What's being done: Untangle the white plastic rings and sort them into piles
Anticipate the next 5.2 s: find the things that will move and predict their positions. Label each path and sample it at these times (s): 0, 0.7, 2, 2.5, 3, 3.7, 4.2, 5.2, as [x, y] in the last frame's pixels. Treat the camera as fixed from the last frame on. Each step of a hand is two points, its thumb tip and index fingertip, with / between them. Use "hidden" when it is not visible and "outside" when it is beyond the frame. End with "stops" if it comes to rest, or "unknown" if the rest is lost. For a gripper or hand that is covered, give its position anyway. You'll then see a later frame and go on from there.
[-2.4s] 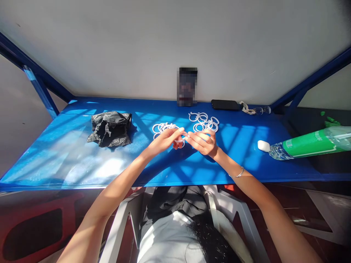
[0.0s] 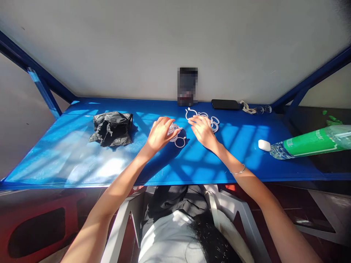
white plastic ring: [191, 115] [180, 122] [188, 137] [169, 126] [171, 129] hidden hidden hidden
white plastic ring: hidden hidden [198, 128] [198, 128] [198, 128] [199, 128] [195, 128] [194, 138]
left hand: [178, 129]/[176, 122] [183, 128]/[179, 132] [196, 143]/[192, 140] [175, 128]/[172, 121] [175, 132]/[172, 127] [179, 129]/[178, 123] [189, 137]/[194, 132] [192, 139]/[192, 140]
right hand: [191, 127]/[185, 123] [192, 133]/[188, 128] [192, 133]/[190, 137] [203, 120]/[198, 120] [205, 121]/[200, 120] [201, 132]/[202, 132] [199, 127]/[198, 128] [203, 133]/[201, 136]

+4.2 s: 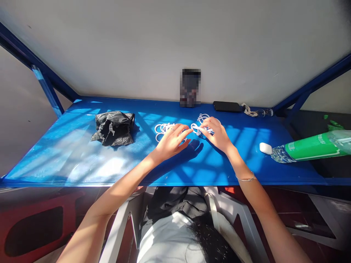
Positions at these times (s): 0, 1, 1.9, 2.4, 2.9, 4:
white plastic ring: [196, 129] [196, 139] [178, 120] [189, 128] [188, 134] [175, 125]
left hand: [189, 139]/[195, 133] [193, 140]/[193, 141] [179, 118]/[174, 124] [186, 130]/[184, 132] [193, 140]/[190, 129] [182, 130]/[176, 124]
right hand: [200, 129]/[199, 129] [205, 134]/[202, 137] [209, 122]/[208, 124] [200, 126]/[196, 129] [195, 134]/[195, 132] [199, 128]/[196, 127]

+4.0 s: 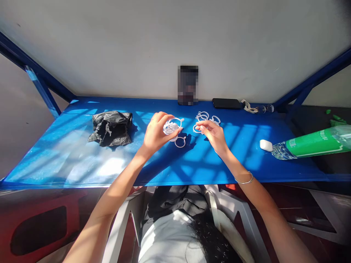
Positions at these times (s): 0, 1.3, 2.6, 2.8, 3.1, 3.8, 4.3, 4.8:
white plastic ring: [197, 129] [193, 124] [188, 139] [189, 141] [189, 141] [187, 141] [171, 127] [172, 128]
left hand: [181, 129]/[175, 122] [183, 133]/[182, 121] [195, 143]/[197, 140] [195, 144]/[197, 143] [195, 145]/[196, 144] [195, 148]/[193, 141] [177, 131]/[174, 122] [179, 132]/[176, 123]
right hand: [198, 126]/[196, 125] [198, 129]/[196, 129] [197, 136]/[194, 137] [197, 135]/[192, 138] [196, 134]/[191, 133] [198, 133]/[195, 127] [202, 125]/[198, 121] [201, 122]/[199, 125]

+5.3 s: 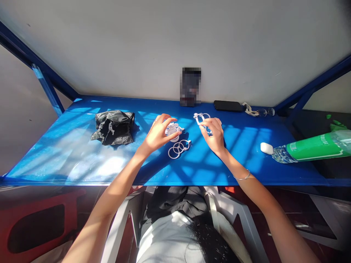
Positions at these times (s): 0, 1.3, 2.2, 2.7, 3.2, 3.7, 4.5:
white plastic ring: [199, 120] [190, 139] [174, 124] [171, 127] hidden hidden hidden
white plastic ring: hidden hidden hidden hidden hidden [211, 128] [195, 131]
white plastic ring: hidden hidden hidden hidden hidden [210, 128] [196, 128]
left hand: [180, 132]/[178, 122] [196, 144]/[193, 139] [179, 129]/[177, 121] [178, 131]/[174, 122] [178, 132]/[175, 122] [177, 129]/[176, 121] [189, 138]/[191, 130]
right hand: [201, 126]/[198, 127] [195, 134]/[190, 138] [197, 132]/[192, 133] [197, 132]/[192, 133] [201, 129]/[197, 127] [208, 127]/[209, 125] [198, 132]/[199, 134]

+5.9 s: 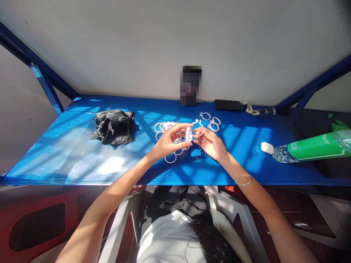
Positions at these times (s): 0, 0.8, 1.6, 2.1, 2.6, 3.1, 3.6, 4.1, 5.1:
white plastic ring: [189, 134] [182, 128] [184, 136] [184, 139] [183, 135] [171, 125] [170, 126] [165, 115] [165, 115]
white plastic ring: [197, 131] [204, 128] [196, 124] [196, 124] [196, 124] [196, 124] [196, 126] [191, 128] [191, 143]
left hand: [194, 144]/[194, 127] [188, 136]/[184, 121] [192, 136]/[185, 138] [193, 137]/[186, 145] [189, 132]/[187, 140] [175, 128]/[174, 130] [179, 132]/[175, 132] [187, 134]/[186, 132] [200, 152]/[187, 141]
right hand: [201, 127]/[200, 135] [205, 124]/[208, 131] [193, 137]/[192, 144] [193, 137]/[191, 144] [195, 131]/[193, 141] [198, 131]/[195, 127] [197, 130]/[196, 132] [194, 136]/[194, 137] [196, 136]/[192, 140]

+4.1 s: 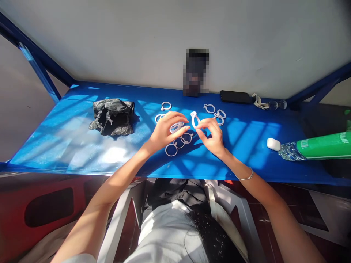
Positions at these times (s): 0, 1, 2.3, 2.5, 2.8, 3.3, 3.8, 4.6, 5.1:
white plastic ring: [195, 121] [195, 138] [172, 121] hidden hidden hidden hidden hidden hidden
white plastic ring: [210, 109] [210, 109] [210, 109] [210, 109] [208, 116] [196, 122] [193, 129] [192, 132] [190, 131]
left hand: [189, 127]/[188, 125] [202, 146]/[189, 134] [177, 125]/[175, 116] [176, 126]/[175, 115] [177, 125]/[176, 115] [189, 129]/[188, 119] [196, 138]/[194, 121] [192, 133]/[194, 126] [197, 134]/[195, 129]
right hand: [197, 129]/[196, 130] [199, 130]/[194, 133] [215, 116]/[213, 109] [211, 118]/[209, 109] [207, 121]/[204, 118] [197, 125]/[198, 127] [193, 135]/[194, 135] [198, 124]/[199, 136] [197, 129]/[195, 134]

